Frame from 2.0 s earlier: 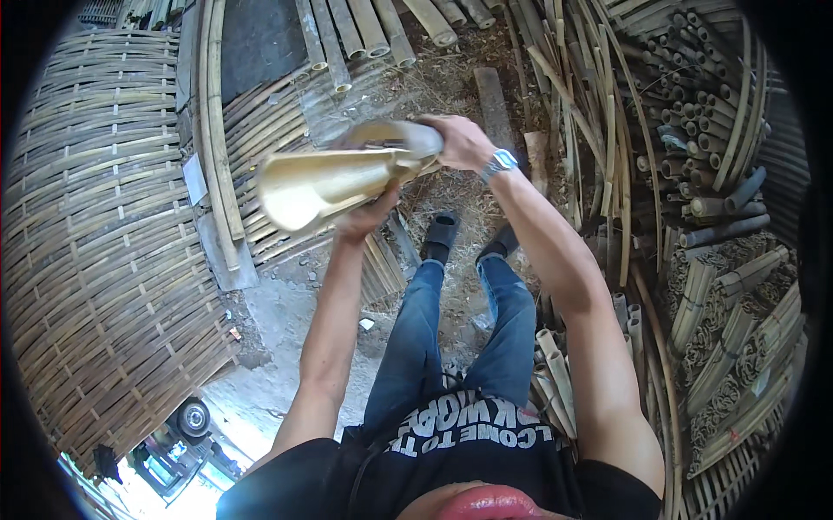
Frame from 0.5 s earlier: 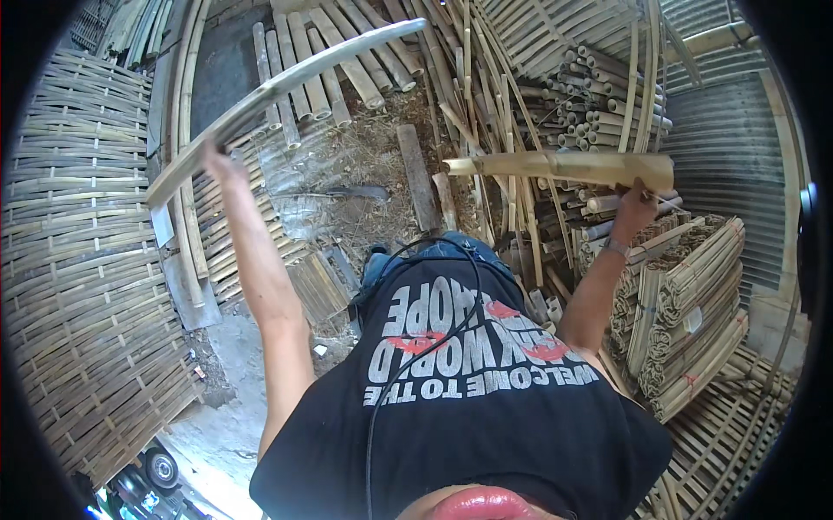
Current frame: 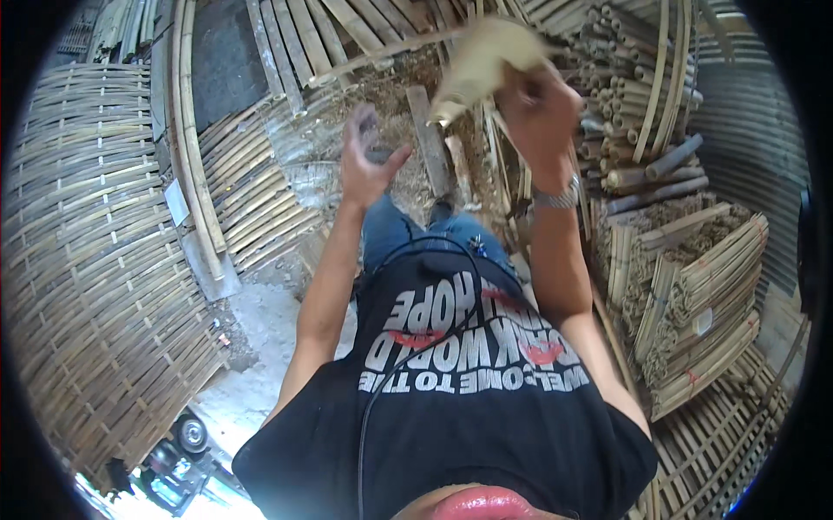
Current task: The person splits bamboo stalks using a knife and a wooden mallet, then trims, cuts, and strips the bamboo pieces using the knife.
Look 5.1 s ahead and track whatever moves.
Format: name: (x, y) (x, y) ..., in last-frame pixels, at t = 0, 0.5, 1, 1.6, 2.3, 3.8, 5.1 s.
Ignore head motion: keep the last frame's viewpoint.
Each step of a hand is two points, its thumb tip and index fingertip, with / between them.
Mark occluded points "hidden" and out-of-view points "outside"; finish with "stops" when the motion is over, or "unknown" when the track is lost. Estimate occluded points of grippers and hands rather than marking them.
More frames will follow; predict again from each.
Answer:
wide split bamboo piece: (479, 68) (226, 158) (268, 194) (261, 163) (421, 127) (502, 123) (508, 125)
large dark knife: (364, 161) (364, 161) (378, 161) (417, 161) (540, 244) (532, 149) (534, 155)
left hand: (398, 137)/(365, 106) (216, 144)/(215, 146) (203, 192)/(198, 194) (253, 154)/(244, 159) (427, 123)/(418, 115) (498, 130)/(493, 109) (507, 130)/(500, 112)
right hand: (504, 69)/(509, 65) (381, 135)/(387, 131) (358, 154)/(359, 162) (415, 188)/(431, 186) (511, 264)/(508, 273) (527, 203)/(512, 217) (527, 204)/(513, 222)

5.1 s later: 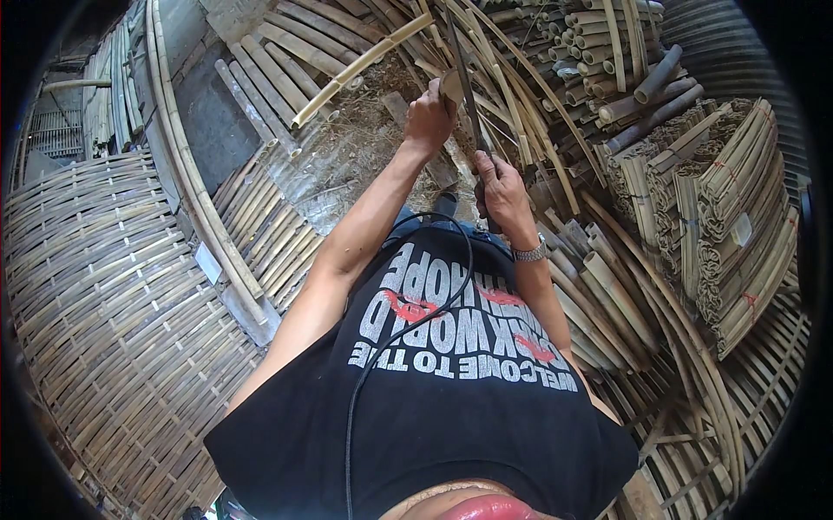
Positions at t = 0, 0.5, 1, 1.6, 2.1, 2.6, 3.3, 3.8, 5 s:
wide split bamboo piece: (452, 88) (453, 92) (449, 88) (450, 89) (450, 91) (451, 94) (446, 98) (459, 100) (502, 23)
large dark knife: (469, 101) (471, 101) (465, 99) (467, 101) (466, 103) (467, 106) (474, 110) (477, 103) (696, 64)
left hand: (452, 93)/(440, 80) (447, 93)/(437, 79) (448, 94)/(438, 82) (452, 92)/(438, 86) (451, 96)/(441, 87) (450, 99)/(439, 91) (445, 112)/(431, 94) (458, 104)/(446, 95) (344, 183)/(333, 175)
right hand: (480, 150)/(479, 175) (480, 150)/(481, 172) (472, 151)/(472, 173) (473, 152)/(473, 173) (472, 156)/(474, 178) (472, 160)/(472, 181) (483, 185)/(484, 206) (483, 158)/(481, 182) (716, 113)/(676, 141)

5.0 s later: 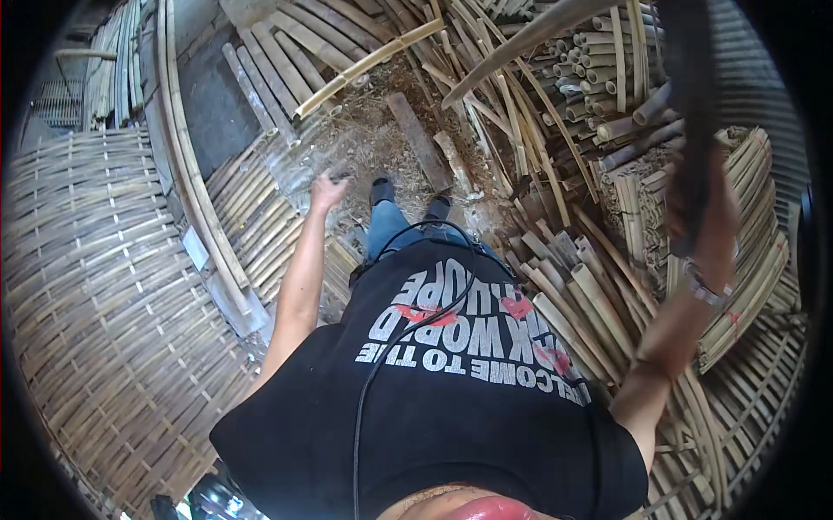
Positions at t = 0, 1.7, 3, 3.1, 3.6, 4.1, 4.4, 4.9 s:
wide split bamboo piece: (527, 39) (471, 87) (399, 35) (398, 26) (381, 27) (361, 29) (366, 31) (368, 33)
large dark knife: (694, 91) (473, 107) (414, 84) (404, 77) (408, 87) (398, 77) (402, 87) (379, 80)
narrow bamboo strip: hidden hidden (418, 27) (416, 23) (402, 20) (374, 18) (381, 20) (389, 16)
left hand: (345, 177)/(333, 169) (302, 234)/(291, 225) (383, 3)/(405, 19) outside/(403, 12) (359, 3)/(387, 5) (336, 6)/(367, 1) (335, 10)/(365, 9) (338, 13)/(360, 8)
right hand: (708, 134)/(671, 156) (462, 137)/(462, 150) (417, 101)/(416, 121) (403, 94)/(396, 115) (409, 98)/(414, 121) (404, 89)/(414, 111) (406, 97)/(413, 120) (373, 96)/(369, 124)

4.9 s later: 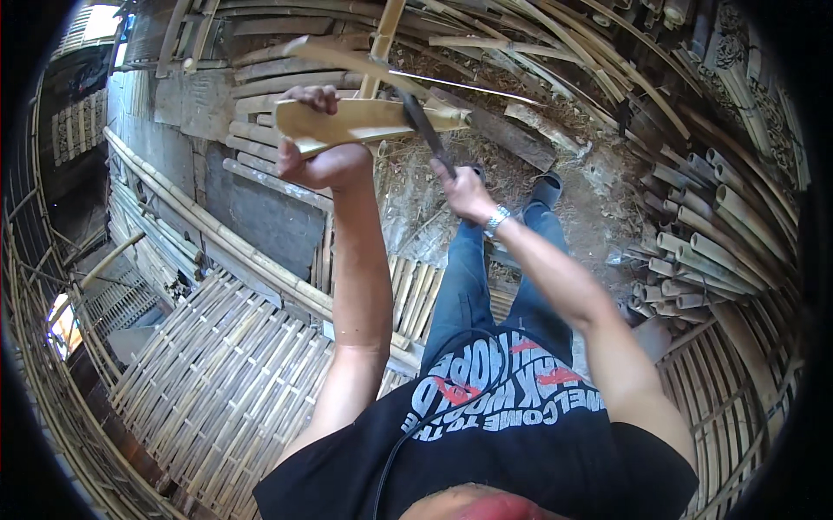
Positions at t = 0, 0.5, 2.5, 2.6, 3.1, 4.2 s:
wide split bamboo piece: (358, 122) (372, 122) (348, 126) (348, 125) (368, 132) (387, 132)
large dark knife: (422, 123) (470, 126) (410, 97) (408, 97) (423, 98) (453, 88)
narrow bamboo strip: (358, 64) (392, 86) (371, 83) (371, 82) (390, 93) (433, 99)
left hand: (278, 145)/(299, 93) (273, 139)/(331, 82) (201, 169)/(236, 113) (211, 169)/(249, 112) (235, 185)/(265, 131) (243, 219)/(229, 179)
right hand: (434, 158)/(453, 187) (499, 141)/(526, 170) (432, 124)/(449, 146) (437, 120)/(453, 143) (447, 133)/(453, 140) (467, 134)/(474, 142)

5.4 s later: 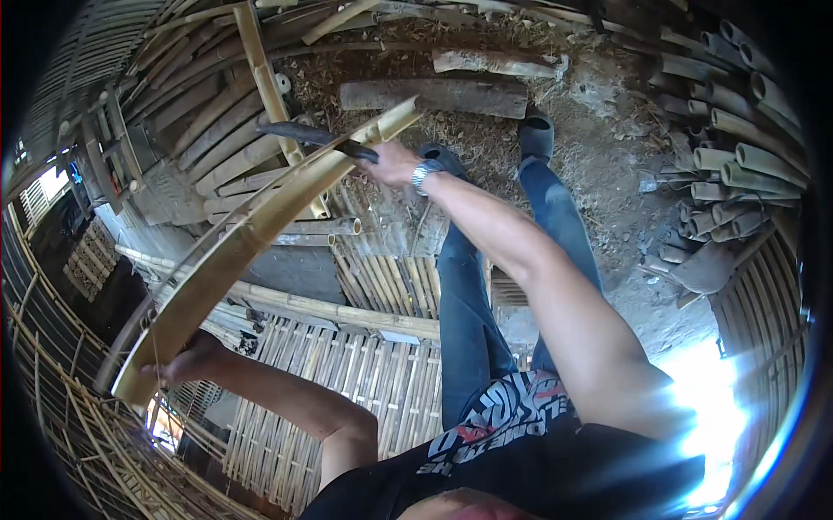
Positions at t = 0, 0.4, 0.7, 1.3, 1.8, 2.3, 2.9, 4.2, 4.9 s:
wide split bamboo piece: (247, 240) (233, 243) (284, 210) (292, 221) (309, 241) (322, 194) (259, 303) (328, 450) outside
large dark knife: (316, 136) (312, 132) (385, 73) (401, 53) hidden (689, 289) (695, 243) outside outside
narrow bamboo strip: (221, 227) (204, 224) (220, 191) (321, 126) (346, 5) outside stops
left hand: (146, 365)/(140, 333) (132, 384)/(116, 341) (134, 336)/(142, 327) (184, 297)/(194, 281) (275, 250)/(273, 233) (330, 157)/(324, 126) (214, 328)/(220, 296) (318, 474)/(304, 434) outside
right hand: (357, 164)/(372, 166) (366, 170)/(377, 172) (368, 111)/(374, 122) (379, 78)/(393, 89) (577, 81)/(551, 19) (663, 291)/(655, 284) (642, 313)/(643, 325) outside unknown

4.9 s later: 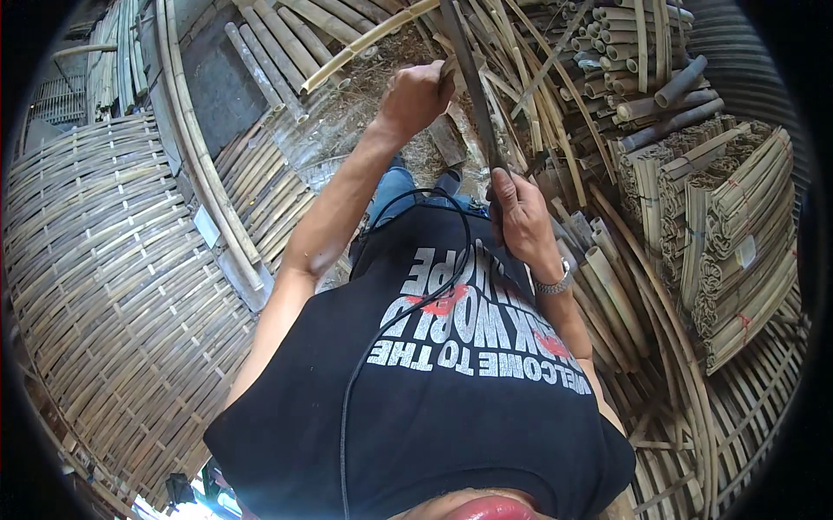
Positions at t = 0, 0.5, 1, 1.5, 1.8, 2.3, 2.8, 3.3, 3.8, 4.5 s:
wide split bamboo piece: (448, 73) (438, 86) (432, 86) (429, 83) (431, 81) (441, 67) (425, 74) (440, 81) (502, 30) (454, 70)
large dark knife: (474, 91) (459, 90) (450, 89) (450, 84) (452, 89) (473, 82) (447, 68) (456, 78) (645, 52) (473, 91)
left hand: (451, 76)/(442, 73) (433, 85)/(428, 82) (432, 83)/(426, 82) (434, 79)/(428, 78) (430, 82)/(423, 81) (433, 74)/(426, 71) (427, 74)/(422, 73) (379, 79)/(372, 66) (335, 208)/(328, 203) (314, 247)/(309, 242)
right hand: (500, 169)/(496, 202) (479, 158)/(482, 188) (470, 152)/(474, 183) (472, 146)/(478, 180) (476, 158)/(483, 189) (488, 159)/(488, 200) (469, 149)/(474, 182) (475, 131)/(479, 166) (689, 185)/(674, 144) (482, 121)/(484, 118)

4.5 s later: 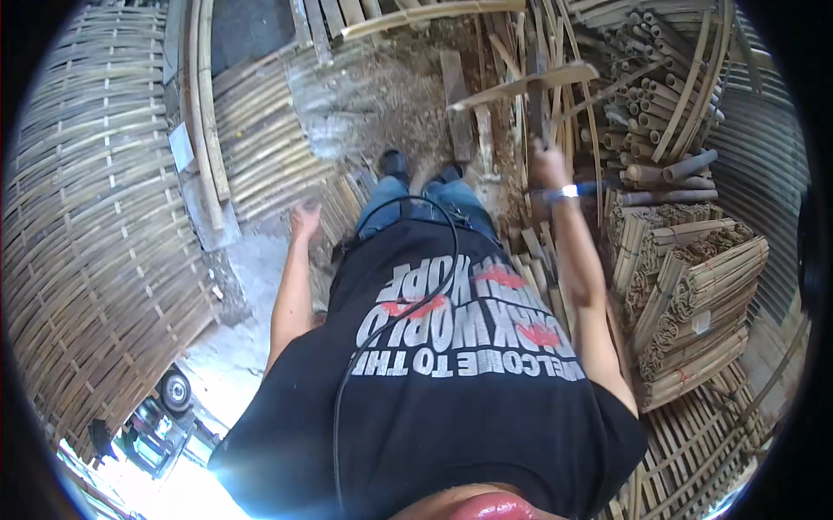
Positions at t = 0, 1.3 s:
large dark knife: (536, 110) (518, 86)
left hand: (316, 207)/(310, 201) (302, 236)/(297, 230)
right hand: (536, 141)/(535, 137) (508, 105)/(511, 121)

